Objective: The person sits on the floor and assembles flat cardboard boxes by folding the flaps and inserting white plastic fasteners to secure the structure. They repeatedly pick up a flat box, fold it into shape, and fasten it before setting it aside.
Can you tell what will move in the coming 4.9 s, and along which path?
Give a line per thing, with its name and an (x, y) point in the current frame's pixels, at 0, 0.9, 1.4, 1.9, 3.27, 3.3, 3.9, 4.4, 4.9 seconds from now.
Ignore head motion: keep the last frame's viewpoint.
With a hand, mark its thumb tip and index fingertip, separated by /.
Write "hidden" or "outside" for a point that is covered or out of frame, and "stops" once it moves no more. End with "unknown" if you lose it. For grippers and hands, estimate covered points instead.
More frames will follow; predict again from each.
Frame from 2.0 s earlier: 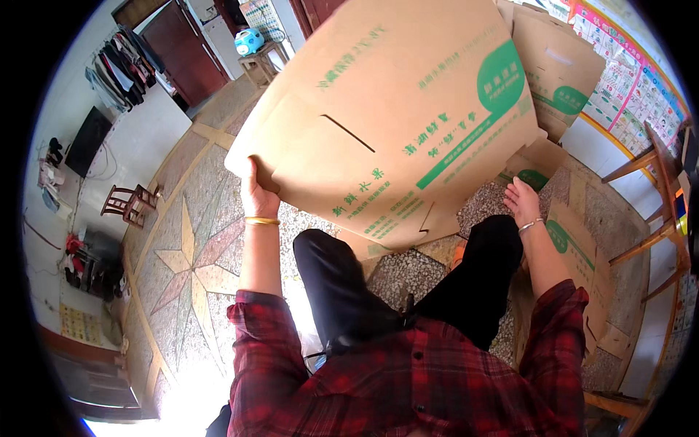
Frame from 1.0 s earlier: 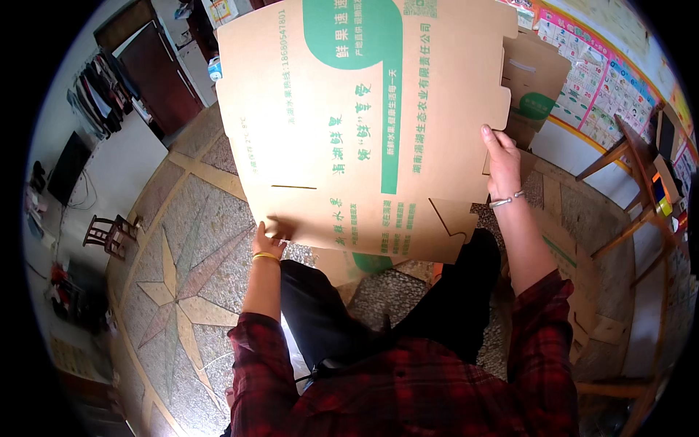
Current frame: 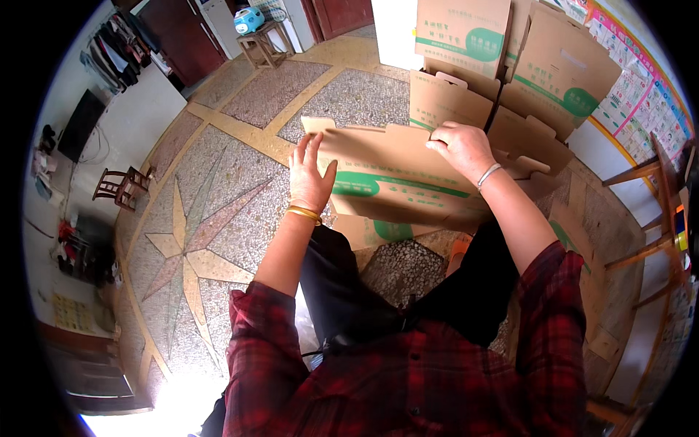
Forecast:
flat cardboard box with green print: (399, 175) (410, 193) (412, 188) (393, 185) (424, 115) (426, 114) (416, 109) (408, 111) (414, 98)
left hand: (334, 165)/(321, 135) (366, 175)/(365, 153) (370, 157)/(361, 157) (337, 153)/(330, 157) (322, 180)/(319, 178) (323, 180)/(320, 178) (323, 170)/(321, 167) (300, 141)/(307, 139) (293, 117)/(299, 115)
right hand: (431, 144)/(438, 143) (409, 156)/(406, 153) (446, 133)/(446, 130) (457, 156)/(459, 142) (521, 127)/(513, 131) (522, 128)/(514, 131) (532, 138)/(520, 137) (531, 146)/(518, 141) (527, 154)/(515, 150)

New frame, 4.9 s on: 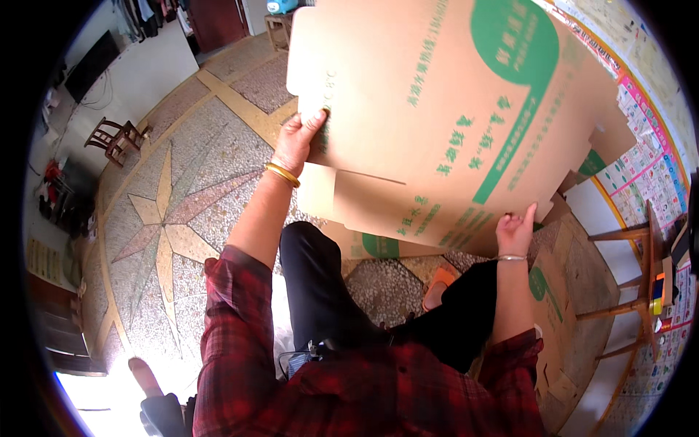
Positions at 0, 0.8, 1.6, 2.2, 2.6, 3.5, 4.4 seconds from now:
flat cardboard box with green print: (448, 126) (445, 130) (356, 208) (406, 164) (422, 176) (386, 195) (384, 201)
left hand: (321, 112)/(326, 111) (341, 134)/(338, 129) (377, 239)/(375, 234) (396, 128)/(417, 114) (470, 247)/(485, 215) (365, 189)/(360, 183) (270, 207)/(275, 208)
right hand: (536, 204)/(526, 196) (471, 224)/(462, 230) (401, 211)/(411, 203) (452, 136)/(455, 142) (468, 166)/(459, 169) (456, 197)/(464, 179) (470, 208)/(476, 215)

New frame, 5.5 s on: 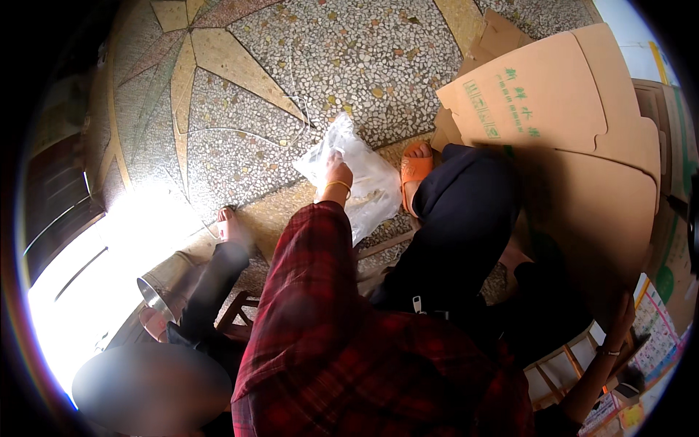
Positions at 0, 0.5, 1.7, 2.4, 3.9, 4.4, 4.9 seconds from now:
flat cardboard box with green print: (568, 153) (573, 157) (575, 159) (577, 161) (593, 291) (595, 260) (595, 267)
white plastic handle strap: hidden hidden hidden hidden (611, 299) (630, 276) (625, 274)
white plastic slotted fastener strip: hidden hidden hidden hidden (590, 309) (598, 275) (595, 287)
left hand: (344, 164)/(337, 153) (337, 161)/(329, 157) (369, 192)/(370, 195) (364, 195)/(369, 194) (611, 289)/(622, 291) (619, 262)/(623, 245) (618, 271)/(621, 257)
right hand: (626, 295)/(621, 295) (630, 294)/(628, 290) (626, 295)/(628, 290) (625, 300)/(625, 296) (621, 296)/(622, 292) (620, 313)/(627, 316) (623, 294)/(634, 279)

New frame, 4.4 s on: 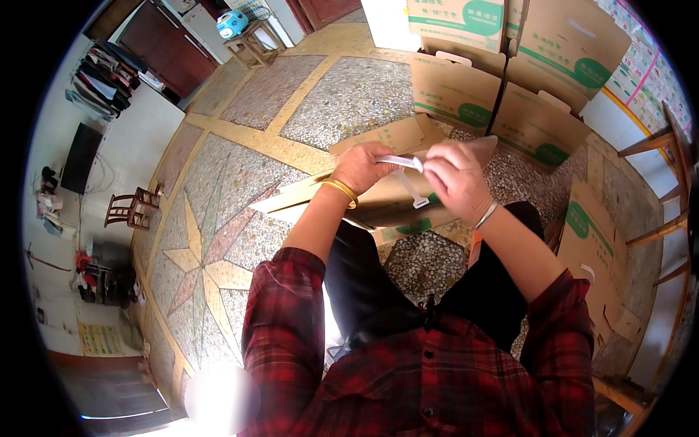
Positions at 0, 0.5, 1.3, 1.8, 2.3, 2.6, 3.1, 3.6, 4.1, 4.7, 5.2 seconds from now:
flat cardboard box with green print: (382, 193) (391, 194) (399, 191) (389, 162) (379, 159) (387, 158) (406, 171) (406, 175) (410, 195) (420, 191) (418, 195)
white plastic handle strap: (399, 162) (417, 161) (474, 169) (450, 191) (429, 189) (417, 175) (443, 172) (444, 177) (452, 195) (444, 195) (444, 196)
white plastic slotted fastener strip: (412, 190) (429, 195) (385, 203) (369, 152) (323, 152) (338, 149) (402, 154) (407, 165) (404, 185) (410, 169) (413, 176)
left hand: (398, 169)/(393, 161) (415, 169)/(409, 163) (392, 178)/(384, 173) (342, 131)/(342, 138) (306, 135)/(309, 141) (319, 130)/(323, 137) (380, 124)/(376, 133) (385, 133)/(380, 139) (403, 156)/(400, 163) (416, 183)/(428, 174) (419, 185)/(437, 180)
right hand: (429, 173)/(432, 165) (428, 166)/(425, 151) (498, 137)/(488, 135) (452, 190)/(446, 192) (430, 188)/(427, 190) (420, 178)/(417, 178) (445, 174)/(443, 172) (447, 179)/(446, 176) (454, 200)/(452, 186) (443, 204)/(440, 181) (441, 204)/(443, 181)

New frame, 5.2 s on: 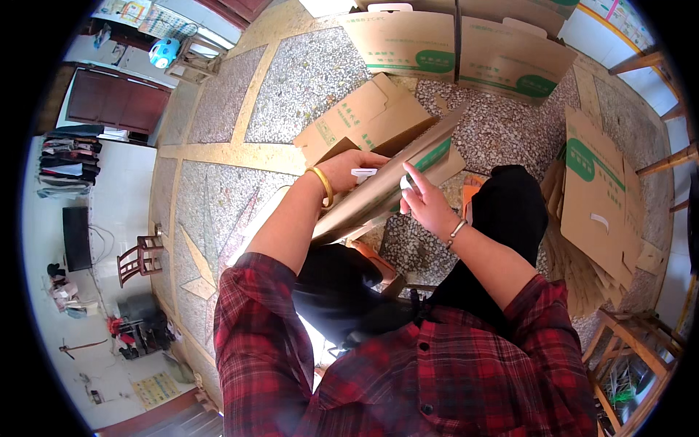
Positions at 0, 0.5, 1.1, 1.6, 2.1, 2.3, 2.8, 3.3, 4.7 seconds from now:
flat cardboard box with green print: (377, 191) (376, 187) (367, 202) (371, 210) (380, 214) (385, 218) (382, 221) (374, 216) (396, 226)
white plastic handle strap: (408, 182) (414, 177) (411, 176) (419, 179) (424, 195) (429, 195) (424, 194) (425, 202) (427, 199)
white plastic slotted fastener strip: (364, 173) (350, 173) (373, 191) (371, 204) (372, 223) (380, 232) (362, 236) hidden (429, 191)
left hand: (374, 181)/(394, 168) (371, 169)/(381, 154) (383, 177)/(392, 163) (385, 188)/(404, 181) (389, 204)/(410, 201) (397, 213)/(414, 208) (387, 215)/(394, 183) (388, 194)/(394, 183) (417, 197)/(420, 192)
right hand: (408, 193)/(404, 164) (416, 187)/(413, 172) (419, 181)/(420, 180) (421, 180)/(426, 178) (427, 201)/(429, 200) (435, 207)/(441, 206) (427, 211)/(430, 209) (425, 206)/(429, 202) (441, 215)/(439, 201)

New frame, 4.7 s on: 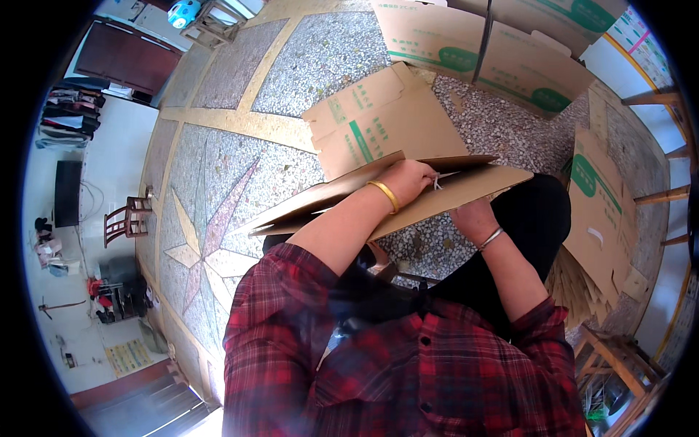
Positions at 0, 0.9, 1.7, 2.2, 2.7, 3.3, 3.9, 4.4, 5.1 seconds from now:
flat cardboard box with green print: (404, 208) (401, 209) (401, 210) (403, 210) (399, 209) (405, 218) (412, 225) (411, 242) (412, 249)
white plastic handle strap: (438, 185) (438, 184) (440, 184) (439, 185) (442, 213) (477, 226) (461, 251) (447, 272) (447, 272)
white plastic slotted fastener strip: (442, 177) (442, 176) (437, 179) (436, 177) (438, 185) (440, 192) (446, 198) (449, 213) (444, 220)
left hand: (430, 180)/(433, 177) (431, 179)/(434, 175) (428, 182)/(431, 180) (427, 188)/(420, 188) (437, 190)/(426, 187) (436, 194)/(439, 187) (442, 197)/(436, 195) (437, 213)/(437, 210) (431, 225)/(433, 222)
right hand: (450, 202)/(449, 189) (450, 201)/(450, 189) (448, 202)/(448, 190) (436, 201)/(438, 192) (438, 203)/(439, 197) (430, 205)/(433, 194) (449, 231)/(455, 224) (470, 214)/(469, 213) (458, 220)/(457, 218)

